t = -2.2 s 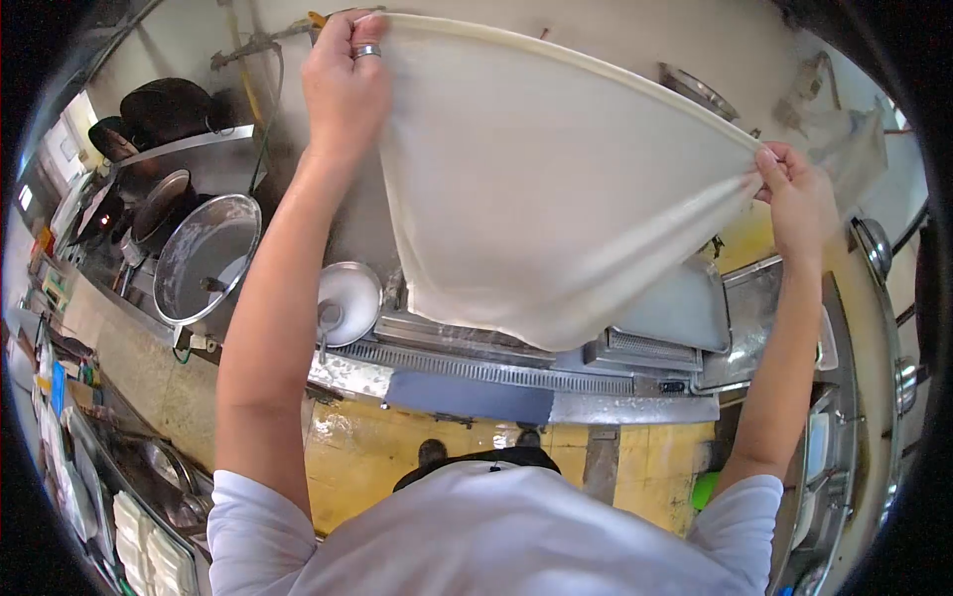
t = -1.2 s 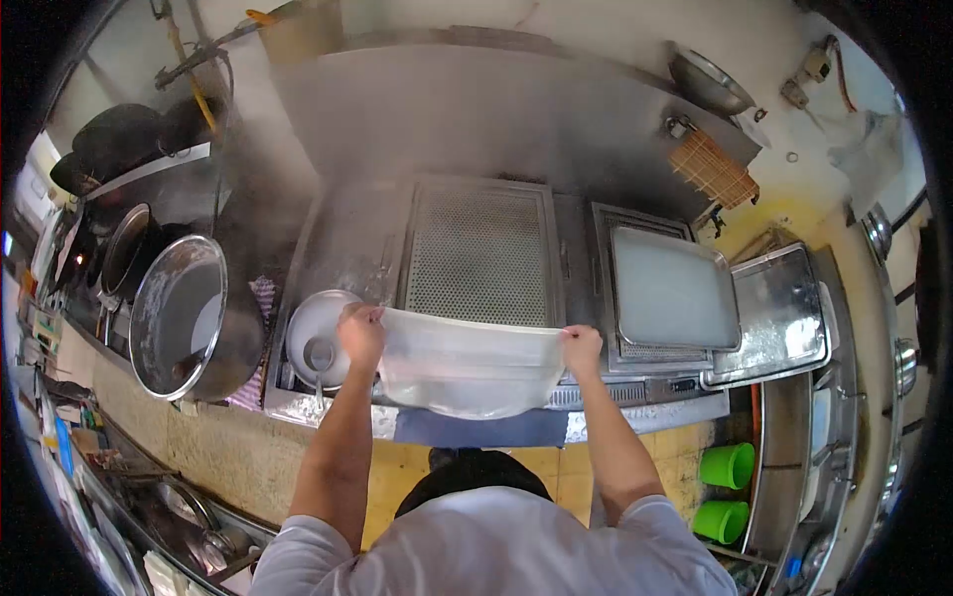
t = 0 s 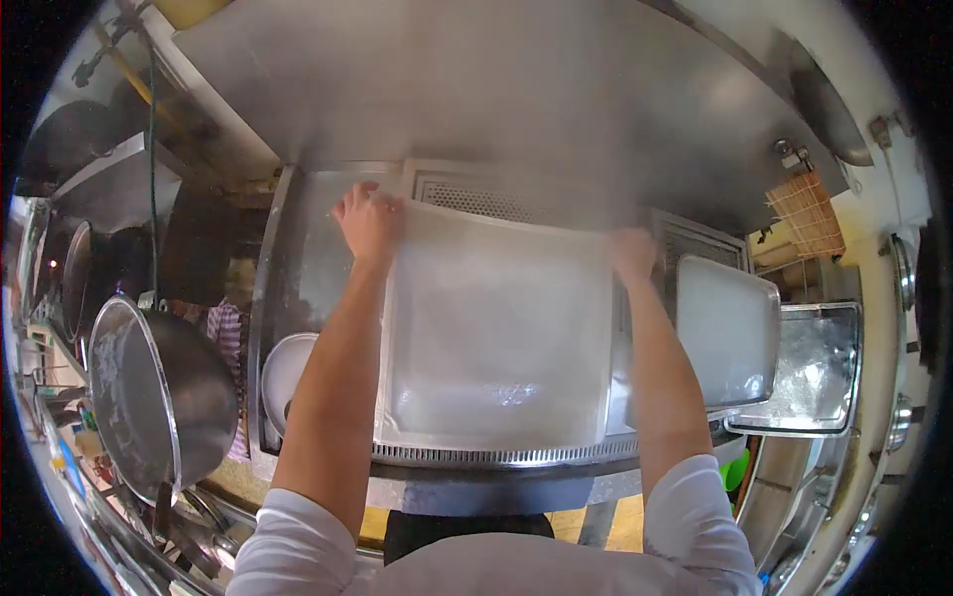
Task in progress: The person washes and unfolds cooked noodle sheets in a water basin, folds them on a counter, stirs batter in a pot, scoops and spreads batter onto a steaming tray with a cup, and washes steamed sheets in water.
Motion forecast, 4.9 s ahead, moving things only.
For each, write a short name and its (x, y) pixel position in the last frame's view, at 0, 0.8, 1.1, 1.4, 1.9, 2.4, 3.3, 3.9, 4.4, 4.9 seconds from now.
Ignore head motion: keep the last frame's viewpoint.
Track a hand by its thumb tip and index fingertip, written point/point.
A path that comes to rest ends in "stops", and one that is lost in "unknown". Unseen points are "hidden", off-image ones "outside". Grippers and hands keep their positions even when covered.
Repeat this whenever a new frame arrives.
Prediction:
white steaming cloth: (500, 328) (489, 332) (486, 342) (503, 327) (500, 330) (502, 338) (491, 343) stops
left hand: (395, 202)/(390, 202) (385, 226)/(394, 196) (390, 230)/(403, 198) (385, 227)/(403, 200) (400, 443)/(402, 425) (463, 445)/(461, 426) (432, 487)/(432, 472) (417, 524)/(415, 514) (516, 545)/(514, 533) (394, 574)/(385, 563)
right hand: (612, 242)/(615, 238) (446, 241)/(455, 214) (397, 224)/(394, 214) (388, 421)/(393, 390) (475, 437)/(467, 425) (613, 333)/(616, 317) (594, 424)/(623, 392) (459, 418)/(461, 418) (577, 476)/(574, 464) (420, 548)/(409, 530)

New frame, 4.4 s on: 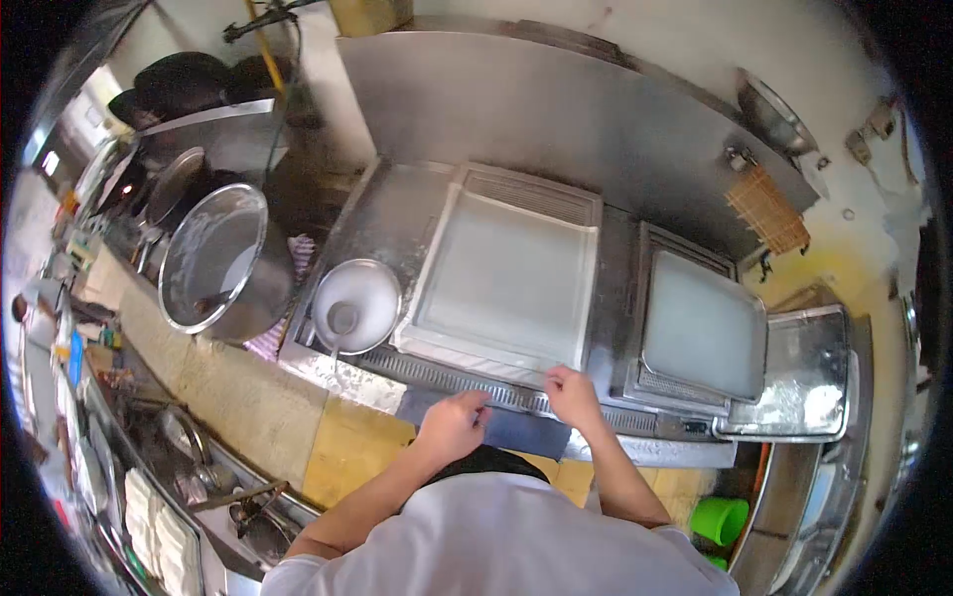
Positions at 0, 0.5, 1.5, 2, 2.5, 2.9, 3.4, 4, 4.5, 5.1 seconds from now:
long ladle with wooden handle: (217, 302) (217, 302) (196, 283) (167, 321) (181, 298) (184, 296) (181, 308) (188, 288) (203, 271) (216, 230)
left hand: (485, 414)/(486, 401) (373, 412)/(370, 399) (185, 334)/(183, 326) (189, 333)/(185, 324) (192, 336)/(185, 326) (191, 338)/(183, 325) (190, 331)/(186, 324) (189, 332)/(187, 324) (242, 310)/(236, 280) (222, 245)/(221, 238)
right hand: (550, 382)/(549, 376) (404, 399)/(402, 376) (218, 281)/(226, 279) (184, 324)/(191, 323) (192, 298)/(205, 288) (210, 319)/(215, 311) (196, 293)/(202, 291) (221, 304)/(231, 315) (250, 347)/(258, 317) (323, 341)/(342, 336)

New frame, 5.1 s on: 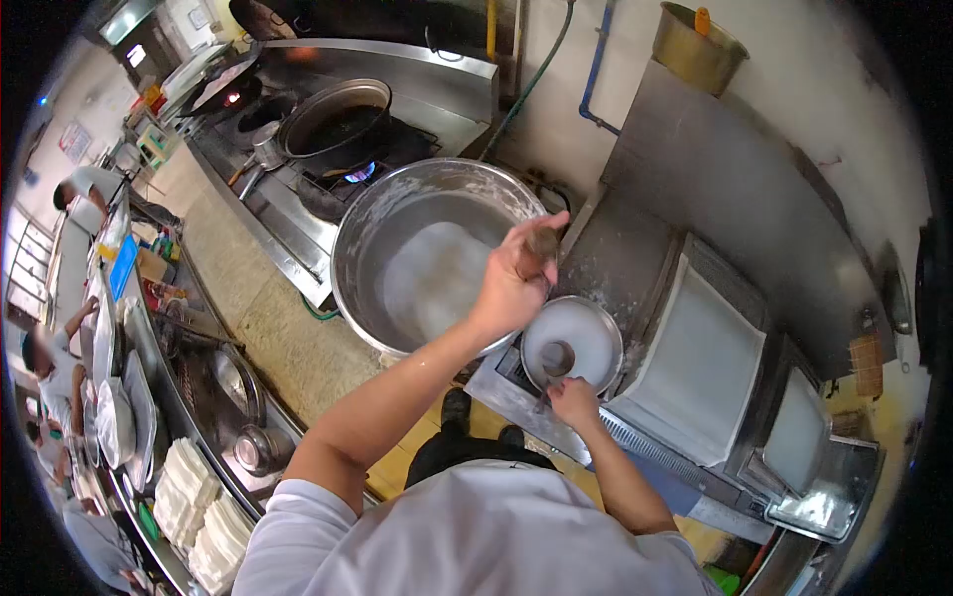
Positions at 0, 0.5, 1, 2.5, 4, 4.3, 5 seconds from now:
long ladle with wooden handle: (536, 253) (427, 200) (351, 220) (341, 278) (536, 307) stops
small metal cup with handle: (555, 358) (573, 336) (463, 223) (445, 261) (735, 380) stops
left hand: (538, 277)/(550, 273) (445, 199)/(444, 196) (369, 218)/(364, 214) (361, 275)/(352, 248) (673, 423)/(686, 409) (651, 412)/(664, 398) (639, 402)/(652, 389)
right hand: (549, 387)/(563, 383) (569, 365)/(564, 361) (491, 239)/(490, 239) (477, 280)/(482, 293) (724, 400)/(722, 405) (719, 404)/(717, 409) (725, 409)/(721, 410)

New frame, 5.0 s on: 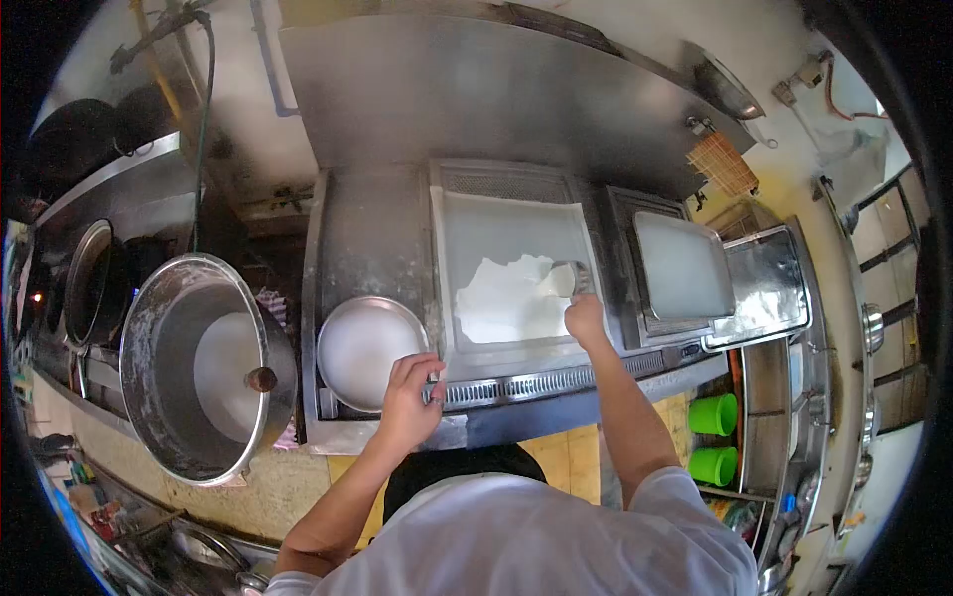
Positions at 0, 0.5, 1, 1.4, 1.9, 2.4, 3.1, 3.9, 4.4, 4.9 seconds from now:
small metal cup with handle: (567, 280) (556, 212) (597, 245) (605, 259) (620, 260) (581, 245) (363, 344) (391, 362) stops
left hand: (438, 386)/(441, 367) (509, 344)/(503, 317) (523, 259)/(483, 235) (561, 249)/(531, 220) (587, 238)/(567, 212) (469, 305)/(454, 281) (373, 409)/(365, 397) (428, 537)/(407, 533) outside outside
right hand: (573, 306)/(571, 309) (565, 256)/(566, 235) (606, 298)/(602, 266) (616, 311)/(611, 281) (629, 313)/(625, 283) (600, 291)/(592, 265) (391, 372)/(384, 365) (435, 526)/(408, 517) outside outside

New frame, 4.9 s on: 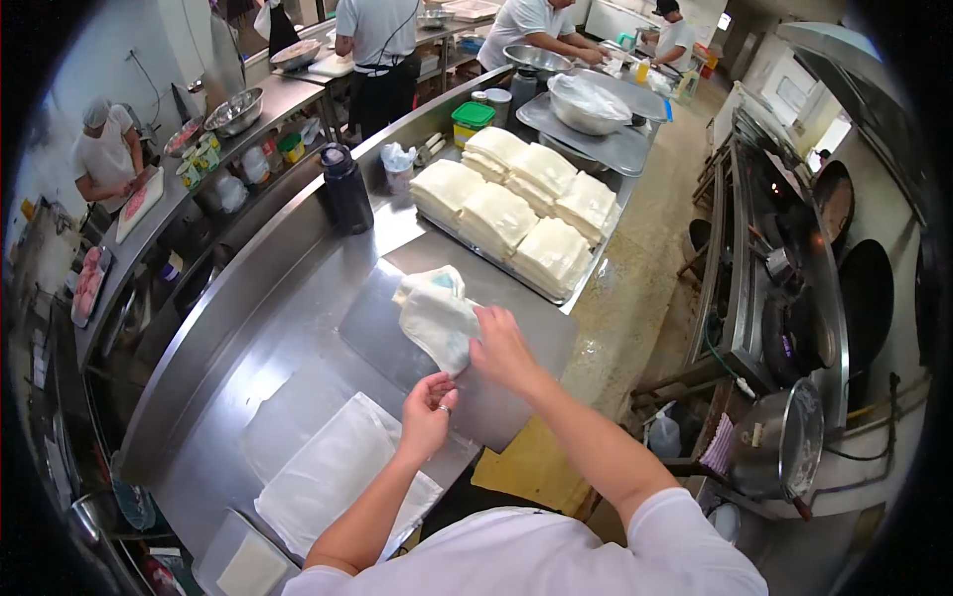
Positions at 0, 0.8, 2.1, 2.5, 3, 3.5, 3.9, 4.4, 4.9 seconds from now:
steel steamer lid: (454, 340) (556, 403) outside outside outside outside stops
small white rag with blue patch: (436, 314) (545, 396) outside outside outside outside stops
left hand: (454, 393)/(447, 374) (570, 473)/(578, 453) outside (713, 589)/(717, 584) (719, 588)/(722, 584) outside outside outside outside/(408, 588)
right hand: (473, 338)/(478, 315) (582, 430)/(590, 414) outside outside outside outside outside outside outside

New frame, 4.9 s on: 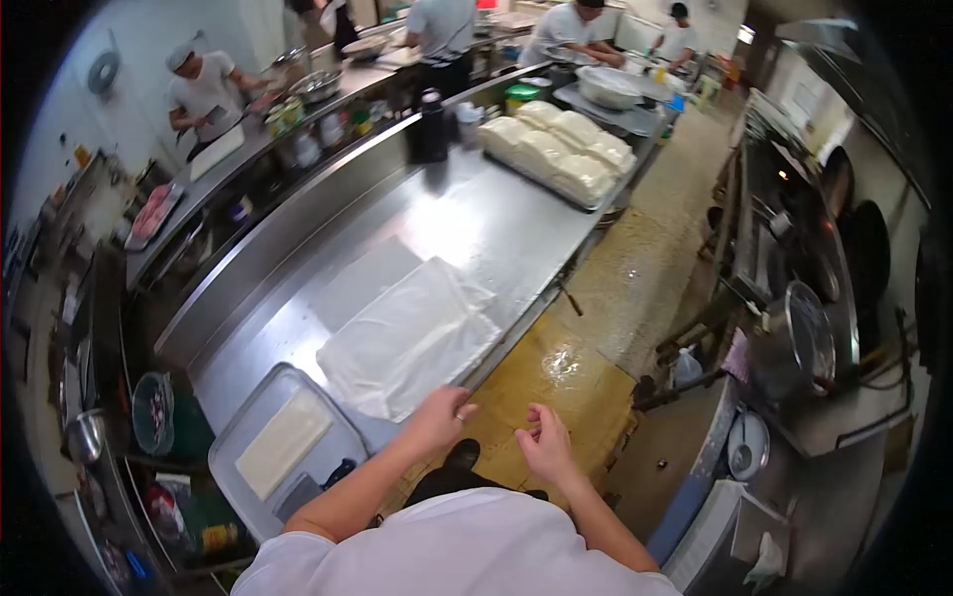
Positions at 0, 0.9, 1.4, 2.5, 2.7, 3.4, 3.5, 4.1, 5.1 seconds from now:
white steaming cloth: (408, 338) (425, 338) (500, 409) outside outside outside outside outside outside
left hand: (473, 409)/(467, 398) (408, 403)/(391, 405) (522, 497)/(506, 504) outside unknown
right hand: (520, 432)/(532, 408) (505, 325)/(502, 324) (633, 422)/(628, 420) outside unknown

